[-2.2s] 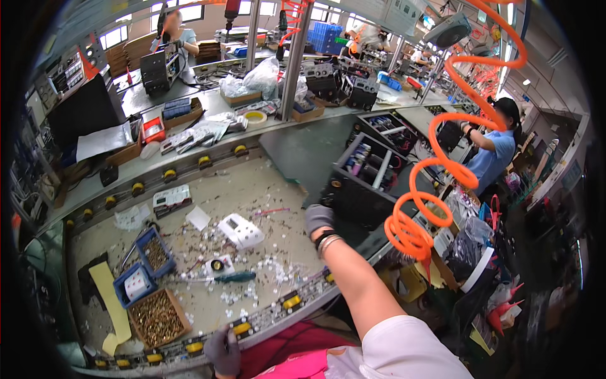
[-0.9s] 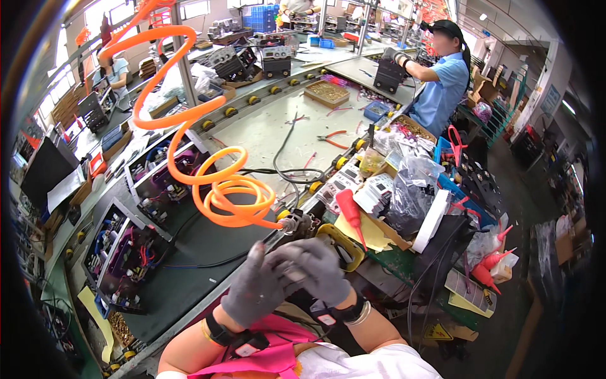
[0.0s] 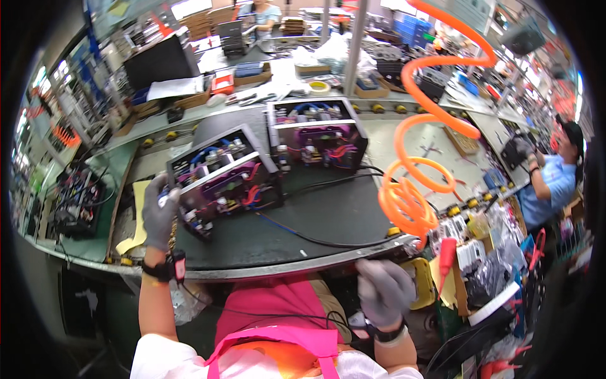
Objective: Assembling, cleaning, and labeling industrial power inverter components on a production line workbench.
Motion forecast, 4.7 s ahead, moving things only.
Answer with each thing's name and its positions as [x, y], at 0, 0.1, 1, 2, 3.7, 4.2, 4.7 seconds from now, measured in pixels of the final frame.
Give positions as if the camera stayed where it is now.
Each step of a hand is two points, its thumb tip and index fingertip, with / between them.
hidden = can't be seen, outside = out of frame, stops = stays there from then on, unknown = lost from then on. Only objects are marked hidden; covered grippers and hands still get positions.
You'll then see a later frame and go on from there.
open black inverter chassis: [225, 178] [219, 181] [270, 232] [264, 221] stops
open black inverter chassis: [317, 135] [317, 135] [279, 131] [270, 137] stops
red squeeze bottle: [446, 258] [446, 258] [446, 258] [446, 258] [424, 294] [328, 162] [287, 88]
left hand: [174, 191]/[164, 176] [175, 192]/[157, 178] [218, 234]/[200, 192] [226, 145]/[220, 145] unknown
right hand: [368, 275]/[366, 266] [319, 222]/[317, 212] [264, 137]/[259, 129] [464, 275]/[468, 269] [406, 314]/[457, 272] [328, 180]/[362, 132] [280, 84]/[297, 65]

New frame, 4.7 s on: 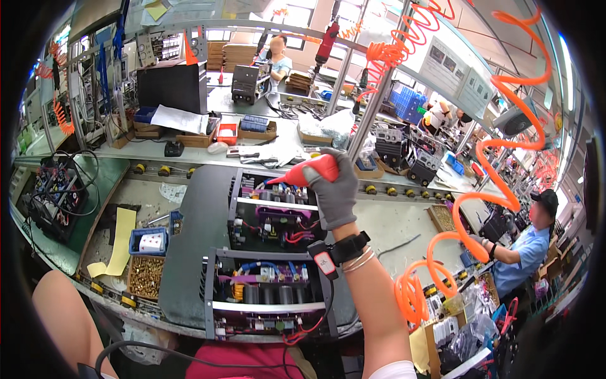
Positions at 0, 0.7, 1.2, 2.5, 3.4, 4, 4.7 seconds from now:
red squeeze bottle: [311, 172] [263, 167] [270, 171] [342, 229] [344, 226] [287, 214] [289, 213]
right hand: [305, 167]/[325, 151] [255, 170]/[265, 152] [263, 176]/[272, 157] [344, 228]/[359, 219] [345, 224]/[362, 212] [283, 219]/[288, 197] [285, 218]/[290, 194]

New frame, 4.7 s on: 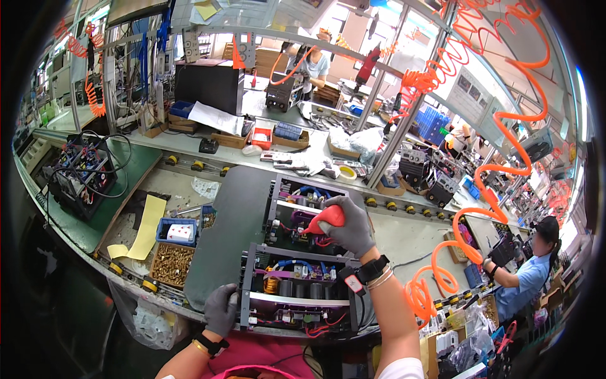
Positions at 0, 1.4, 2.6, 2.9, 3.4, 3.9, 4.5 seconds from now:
open black inverter chassis: [305, 213] [305, 213] [315, 201] [315, 201] [314, 200] [312, 199] [309, 184]
red squeeze bottle: [327, 220] [348, 204] [325, 188] [324, 188] [334, 192] [332, 196] [362, 188]
left hand: [235, 296]/[234, 288] [262, 239]/[259, 220] [281, 194]/[276, 202] [281, 194]/[275, 202] [283, 194]/[276, 204] [285, 193]/[277, 203] [265, 177]/[266, 189]
right hand: [322, 224]/[330, 203] [350, 205]/[365, 191] [320, 190]/[330, 174] [318, 190]/[328, 175] [329, 194]/[340, 177] [328, 197]/[340, 182] [365, 191]/[375, 175]

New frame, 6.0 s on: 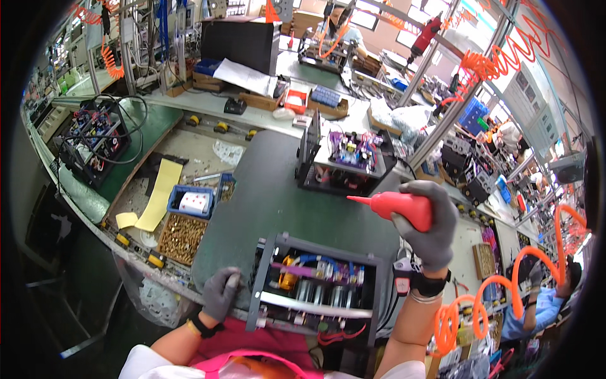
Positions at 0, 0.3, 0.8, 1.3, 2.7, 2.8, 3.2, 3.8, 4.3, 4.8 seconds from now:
red squeeze bottle: [400, 208] [335, 324] [287, 305] [314, 308] [383, 360] [395, 363] [397, 368] [338, 362] [338, 363] [313, 366]
left hand: [235, 276]/[237, 271] [240, 275]/[240, 269] [240, 277]/[240, 273] [240, 274]/[242, 270] [282, 369]/[280, 355] [313, 362]/[326, 343] [324, 345]/[339, 321] [221, 339]/[219, 322] [236, 324]/[230, 295] [246, 328]/[244, 291]
right hand: [395, 213]/[411, 190] [330, 331]/[353, 330] [284, 306]/[293, 305] [305, 309]/[327, 311] [382, 362]/[408, 357] [392, 368]/[415, 358] outside/[425, 361] [330, 364]/[356, 361] [332, 361]/[355, 363] [308, 368]/[334, 366]

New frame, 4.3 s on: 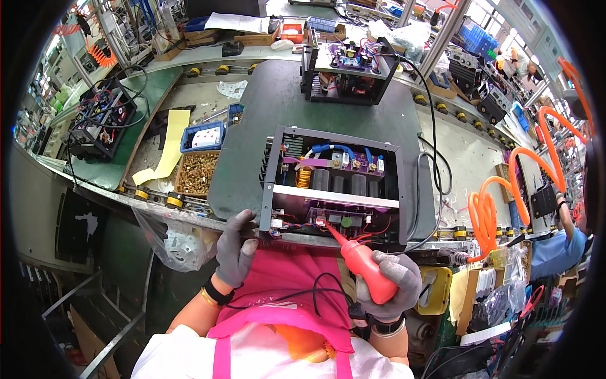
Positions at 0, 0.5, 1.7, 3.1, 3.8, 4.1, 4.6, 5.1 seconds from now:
open black inverter chassis: [332, 188] [333, 187] [345, 165] [348, 154] [342, 118] stops
red squeeze bottle: [367, 269] [335, 266] [327, 214] [325, 221] [303, 174] [308, 182] [473, 309] [460, 298]
white sheet of red triangle stickers: [206, 137] [206, 137] [206, 137] [206, 137] [206, 137] [206, 137] [204, 134] [187, 131]
left hand: [254, 240]/[246, 211] [265, 243]/[262, 205] [269, 167]/[268, 165] [275, 142]/[271, 150] [183, 143]/[192, 150] [203, 128]/[198, 129] [199, 140]/[189, 123] [183, 127]/[184, 119]
right hand: [361, 269]/[386, 266] [332, 273]/[360, 260] [314, 231]/[341, 221] [327, 242]/[331, 239] [308, 186]/[303, 170] [311, 187]/[313, 175] [490, 323]/[493, 314] [459, 308]/[459, 312]

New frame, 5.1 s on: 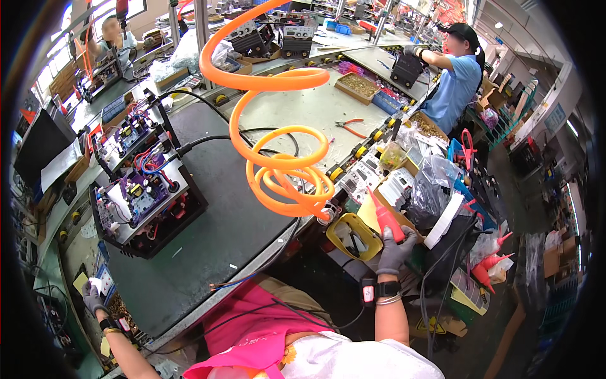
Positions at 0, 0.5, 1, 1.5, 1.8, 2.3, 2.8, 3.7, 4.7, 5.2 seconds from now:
red squeeze bottle: [388, 221] [380, 219] [380, 233] stops
white sheet of red triangle stickers: [96, 285] [171, 291] [196, 300] [194, 302] [187, 300] [174, 308] [155, 294] [189, 298] [173, 294] [163, 296]
left hand: [92, 283]/[88, 277] [185, 310]/[172, 292] [218, 303]/[194, 278] [203, 298]/[191, 285] [198, 294]/[186, 280] [187, 310]/[176, 294] [178, 297]/[156, 281] [197, 306]/[191, 285] [183, 295]/[173, 279] [180, 299]/[167, 284]
right hand: [395, 227]/[401, 228] [381, 227]/[387, 222] [213, 298]/[202, 279] [209, 288]/[200, 281] [201, 284]/[193, 279] [138, 154]/[139, 152] [166, 284]/[153, 277] [193, 208]/[191, 211] [191, 278]/[183, 274] [133, 203]/[132, 199]

